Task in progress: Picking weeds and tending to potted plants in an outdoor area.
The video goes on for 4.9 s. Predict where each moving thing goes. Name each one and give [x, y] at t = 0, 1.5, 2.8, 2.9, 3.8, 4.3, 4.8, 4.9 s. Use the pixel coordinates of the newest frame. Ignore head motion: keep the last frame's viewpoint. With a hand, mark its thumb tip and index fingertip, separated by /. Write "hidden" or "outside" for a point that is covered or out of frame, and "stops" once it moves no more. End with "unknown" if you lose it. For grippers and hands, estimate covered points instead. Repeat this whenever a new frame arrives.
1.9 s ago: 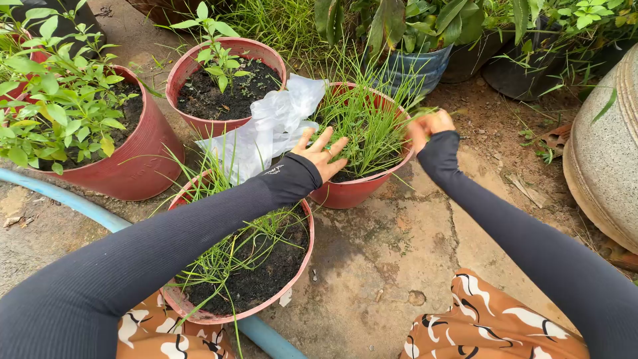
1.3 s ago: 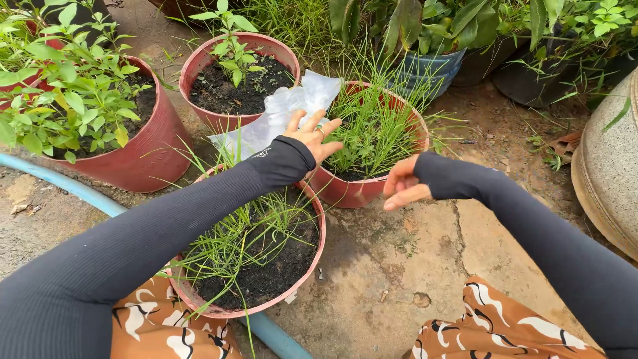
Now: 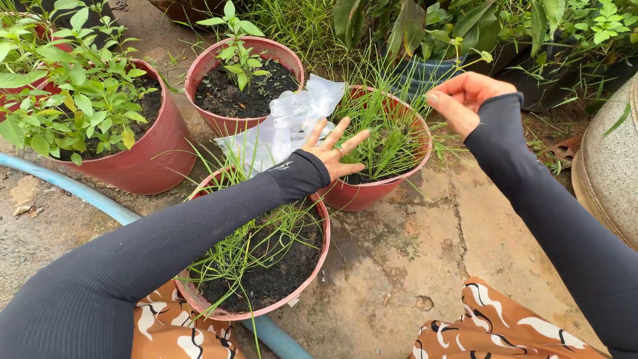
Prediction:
white translucent plastic bag: [284, 124] [284, 124] [284, 124] [284, 124] [284, 124] [299, 117] [374, 93] [387, 89]
left hand: [339, 165]/[361, 164] [328, 153]/[342, 149] [320, 152]/[339, 148] [315, 155]/[338, 150] [344, 155]/[345, 137] [286, 123]/[304, 106] [378, 89]/[373, 47] [390, 99]/[373, 32]
right hand: [432, 96]/[436, 97] [402, 106]/[405, 105] [383, 104]/[385, 105] [392, 89]/[395, 91] [322, 156]/[331, 151] [351, 121]/[354, 108] [371, 104]/[382, 74] [393, 96]/[394, 76]

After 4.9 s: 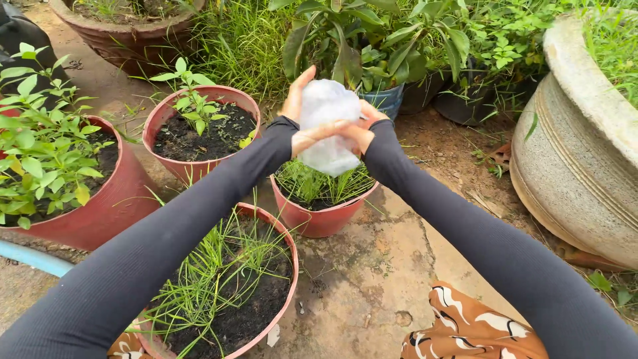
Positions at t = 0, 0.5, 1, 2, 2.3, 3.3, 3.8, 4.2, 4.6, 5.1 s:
white translucent plastic bag: [328, 120] [312, 118] [618, 75] outside hidden hidden hidden hidden hidden hidden
left hand: [336, 126]/[313, 71] [313, 123]/[318, 104] [378, 142]/[382, 128] [481, 181]/[538, 144] [332, 132]/[351, 113] [283, 171]/[288, 169] [298, 180]/[306, 174] [295, 185]/[302, 180] [292, 185]/[299, 181] [286, 170]/[289, 167]
right hand: [340, 123]/[340, 104] [334, 138]/[334, 118] [604, 104]/[634, 96] outside [451, 123]/[447, 119] [342, 205]/[340, 201] [330, 174]/[328, 171] [315, 175]/[321, 163] [317, 169]/[321, 165] [343, 124]/[348, 123]

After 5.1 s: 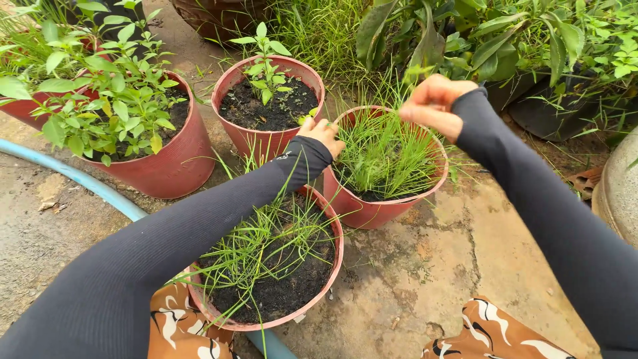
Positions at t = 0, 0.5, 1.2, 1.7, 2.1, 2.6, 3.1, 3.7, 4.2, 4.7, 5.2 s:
small leafy weed sprig: hidden hidden hidden hidden hidden hidden hidden [391, 136] [481, 41] [344, 240] [344, 240]
left hand: [331, 151]/[335, 148] [346, 156]/[345, 154] [411, 140]/[405, 131] [368, 112]/[365, 106] [351, 202]/[378, 205] [318, 192]/[347, 193] [315, 188]/[343, 192] [312, 189]/[341, 192] [315, 161]/[332, 167] [298, 153]/[307, 152] [326, 135]/[343, 105]
right hand: [407, 109]/[411, 109] [340, 150]/[347, 146] [367, 150]/[357, 128] [387, 144]/[386, 134] [393, 141]/[399, 158] [368, 178]/[368, 172] [368, 172]/[367, 164] [390, 152]/[394, 148] [459, 72]/[455, 71] [378, 211]/[366, 208] [369, 160]/[350, 133]

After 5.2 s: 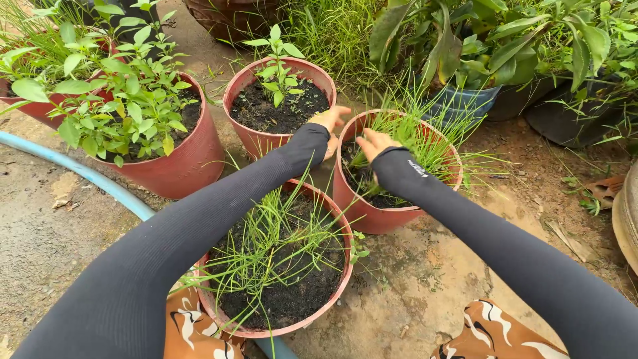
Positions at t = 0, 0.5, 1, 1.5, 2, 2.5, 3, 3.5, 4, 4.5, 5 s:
left hand: [335, 137]/[353, 108] [358, 142]/[359, 131] [277, 93]/[271, 92] [415, 214]/[418, 208] [379, 169]/[379, 162] [374, 171]/[377, 165] [423, 171]/[430, 169] [387, 162]/[391, 156] [381, 163]/[386, 156] stops
right hand: [377, 163]/[359, 135] [394, 143]/[380, 126] [521, 88]/[522, 76] [435, 167]/[437, 154] [481, 110]/[486, 113] [422, 171]/[423, 165] [462, 139]/[473, 130] [428, 167]/[430, 164] [501, 116]/[503, 104] [426, 144]/[427, 145] [459, 129]/[465, 116]

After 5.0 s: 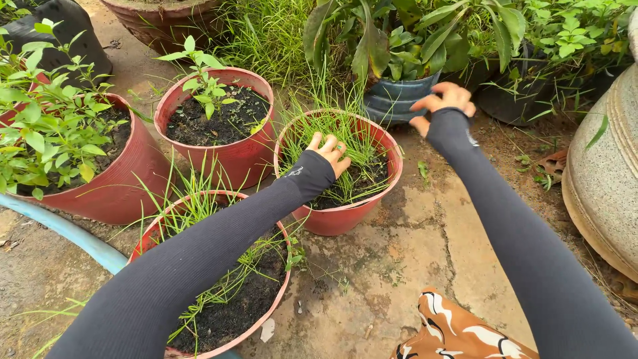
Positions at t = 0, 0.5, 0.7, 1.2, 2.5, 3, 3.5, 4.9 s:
left hand: [340, 165]/[347, 157] [342, 168]/[342, 161] [339, 167]/[343, 160] [339, 167]/[346, 160] [316, 182]/[295, 98] [302, 197]/[299, 125] [330, 245]/[334, 200] [315, 221]/[318, 170]
right hand: [414, 124]/[418, 111] [376, 146]/[381, 143] [402, 108]/[412, 106] [379, 169]/[383, 157] [363, 139]/[367, 124] [344, 173]/[351, 80] [333, 159]/[327, 84] [346, 168]/[346, 162]

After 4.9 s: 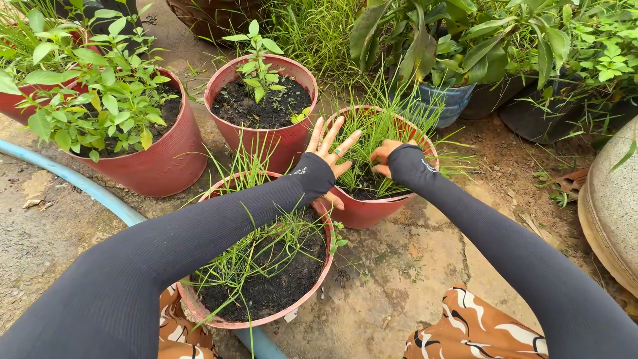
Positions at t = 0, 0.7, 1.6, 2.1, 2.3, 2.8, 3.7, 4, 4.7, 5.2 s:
left hand: [342, 212]/[349, 164] [334, 205]/[350, 162] [343, 145]/[358, 102] [325, 145]/[338, 103] [325, 133]/[329, 93] [390, 167]/[395, 160] [364, 125]/[380, 92] [366, 171]/[393, 150] [360, 178]/[379, 166] [376, 185]/[392, 172]
right hand: [374, 165]/[373, 160] [372, 149]/[378, 148] [383, 162]/[385, 153] [409, 114]/[413, 116] [448, 75]/[454, 75] [525, 100]/[539, 89] [381, 161]/[367, 158] [422, 124]/[398, 140] [378, 143]/[371, 141] [390, 127]/[384, 130]

